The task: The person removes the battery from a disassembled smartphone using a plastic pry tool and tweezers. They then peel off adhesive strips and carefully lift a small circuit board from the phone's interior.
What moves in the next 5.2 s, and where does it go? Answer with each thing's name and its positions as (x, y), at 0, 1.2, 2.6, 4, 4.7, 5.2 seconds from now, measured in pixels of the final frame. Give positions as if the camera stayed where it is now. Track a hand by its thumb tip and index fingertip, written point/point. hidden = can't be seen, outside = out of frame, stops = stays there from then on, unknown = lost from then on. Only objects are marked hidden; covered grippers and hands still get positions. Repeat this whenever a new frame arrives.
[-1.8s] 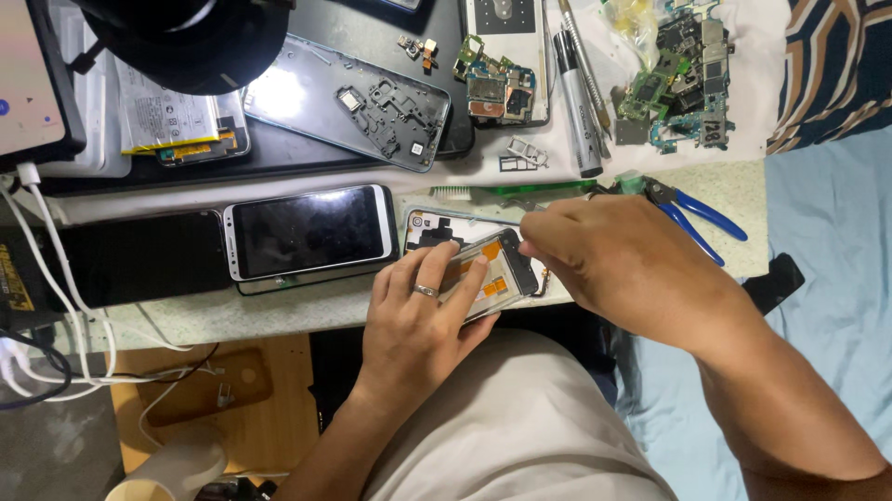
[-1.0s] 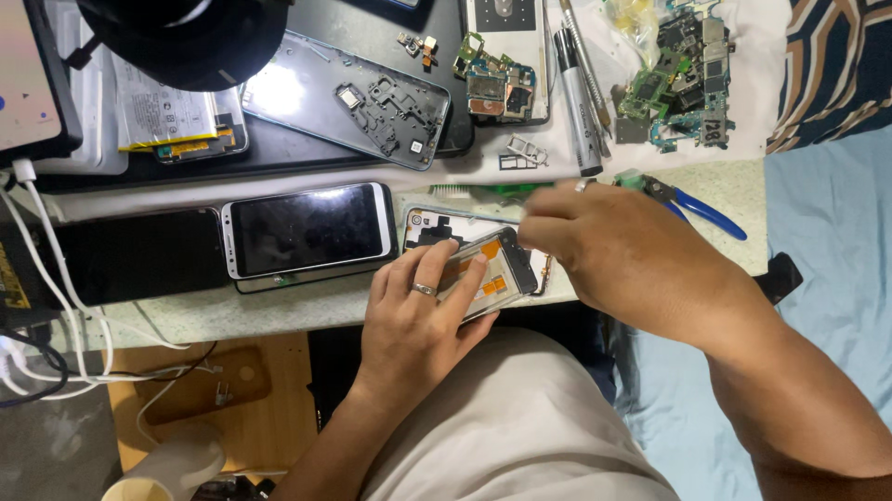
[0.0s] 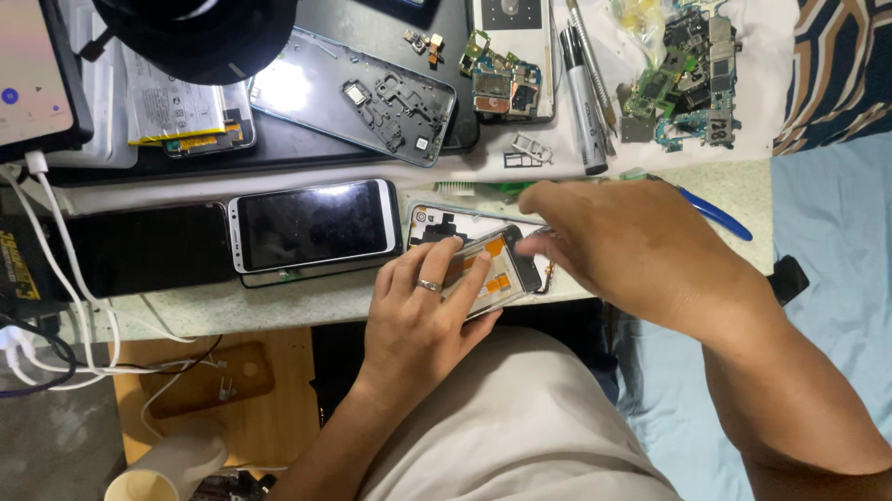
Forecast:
thin metal precision screwdriver: (538, 232) (544, 228) (572, 231) (559, 229) (543, 221) (520, 221)
left hand: (488, 315)/(484, 256) (497, 290)/(490, 254) (486, 264)/(476, 263) (505, 310)/(489, 255) stops
right hand: (535, 248)/(527, 208) (536, 243)/(539, 207) (561, 236)/(576, 225) (546, 236)/(556, 222) (541, 229)/(558, 221) (529, 235)/(545, 227)

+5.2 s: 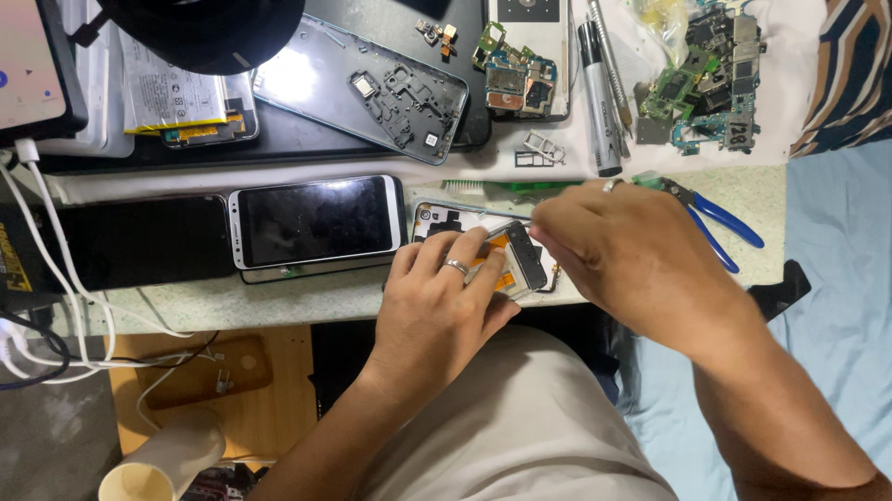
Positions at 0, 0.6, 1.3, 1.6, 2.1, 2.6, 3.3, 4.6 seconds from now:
thin metal precision screwdriver: (531, 224) (552, 209) (547, 220) (553, 216) (550, 218) (566, 245) (553, 234) (524, 226)
left hand: (508, 307)/(498, 252) (510, 309)/(499, 252) (507, 308)/(495, 256) (511, 309)/(493, 249) (489, 276)/(500, 243) (502, 261)/(490, 230) (489, 259)/(480, 266) (516, 306)/(499, 259)
right hand: (540, 239)/(556, 232) (536, 231)/(547, 205) (541, 231)/(537, 195) (538, 231)/(545, 199) (543, 231)/(551, 205) (550, 256)/(553, 233) (535, 241)/(550, 229) (520, 242)/(525, 205)

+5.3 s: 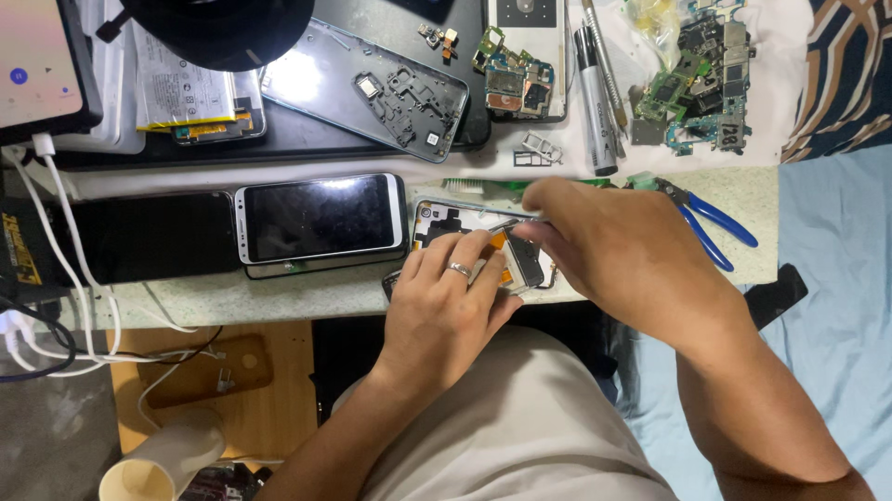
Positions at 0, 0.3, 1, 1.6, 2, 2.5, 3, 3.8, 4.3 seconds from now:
thin metal precision screwdriver: (532, 220) (528, 227) (596, 256) (584, 264) (553, 258) (571, 258) (553, 261) (569, 260) (569, 262)
left hand: (513, 300)/(502, 259) (507, 285)/(496, 266) (488, 256)/(489, 251) (489, 259)/(492, 256) (492, 256)/(492, 249) (479, 209)/(468, 220) (524, 305)/(514, 271) (515, 304)/(509, 273) (512, 303)/(510, 269)
right hand: (527, 239)/(533, 206) (528, 238)/(536, 216) (574, 263)/(585, 247) (573, 272)/(584, 259) (562, 273)/(568, 256) (557, 275)/(576, 251) (565, 274)/(571, 257) (570, 275)/(568, 248) (572, 281)/(571, 252)

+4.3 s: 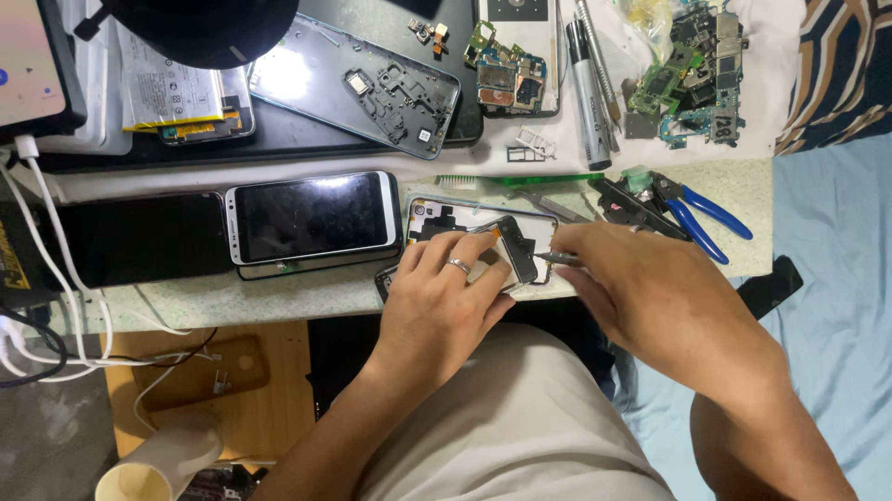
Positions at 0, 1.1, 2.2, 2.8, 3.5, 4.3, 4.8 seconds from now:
thin metal precision screwdriver: (563, 259) (591, 284) (576, 282) (558, 284) (558, 278) (575, 275) (576, 280)
left hand: (507, 301)/(504, 266) (485, 274)/(494, 263) (491, 278)/(498, 259) (471, 215)/(450, 171) (503, 292)/(515, 265) (514, 295)/(517, 264) (504, 275)/(506, 276)
right hand: (566, 278)/(565, 249) (587, 300)/(599, 282) (567, 303)/(585, 271) (560, 302)/(576, 285) (571, 290)/(570, 267) (575, 292)/(579, 268) (579, 299)/(587, 277)

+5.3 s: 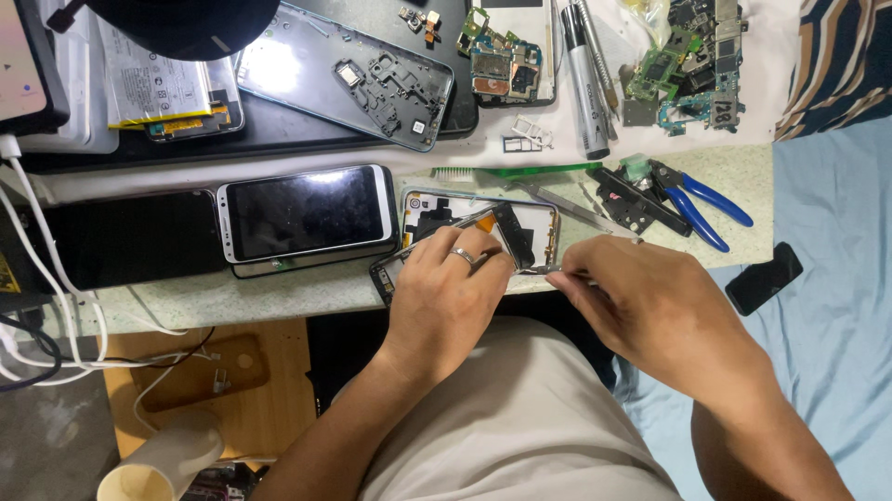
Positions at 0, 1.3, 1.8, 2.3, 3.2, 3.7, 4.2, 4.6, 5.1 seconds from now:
thin metal precision screwdriver: (555, 271) (526, 272) (550, 278) (562, 275) (528, 274) (530, 273) (519, 272) (534, 270) (549, 265)
left hand: (500, 269)/(502, 266) (497, 269)/(499, 267) (429, 151)/(424, 149) (512, 292)/(503, 250) (501, 285)/(499, 258) stops
right hand: (557, 287)/(574, 275) (561, 305)/(559, 283) (539, 298)/(567, 284) (541, 285)/(601, 297) (550, 295)/(564, 282) (549, 294)/(564, 279) (549, 293)/(542, 266) (554, 295)/(545, 264) (547, 290)/(555, 264)

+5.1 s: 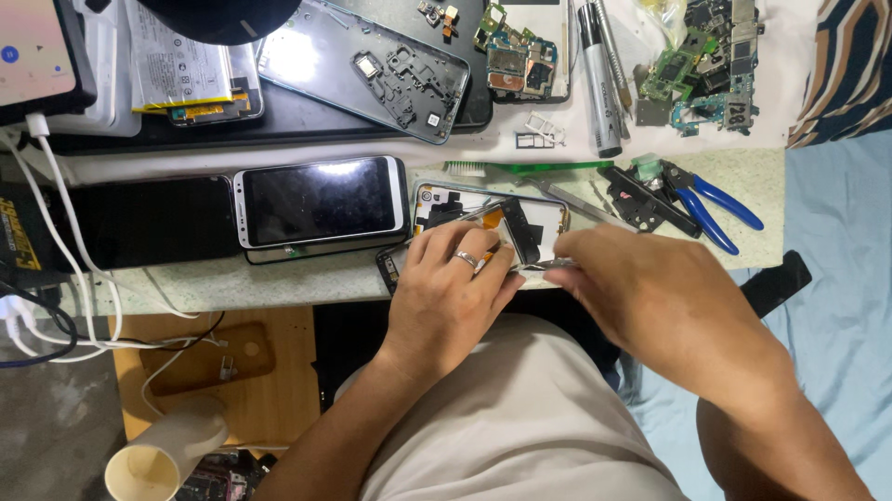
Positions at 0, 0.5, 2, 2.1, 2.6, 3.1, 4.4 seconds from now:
thin metal precision screwdriver: (557, 263) (556, 261) (540, 214) (538, 222) hidden hidden (518, 216)
left hand: (514, 280)/(507, 249) (521, 280)/(515, 251) (507, 270)/(508, 257) (508, 272)/(509, 259) (442, 151)/(419, 110) (507, 287)/(492, 244) (502, 281)/(488, 246)
right hand: (555, 288)/(564, 262) (577, 285)/(580, 266) (521, 229)/(573, 218) (522, 230)/(572, 229) (521, 227)/(582, 235) (526, 226)/(570, 225) (527, 232)/(521, 205)

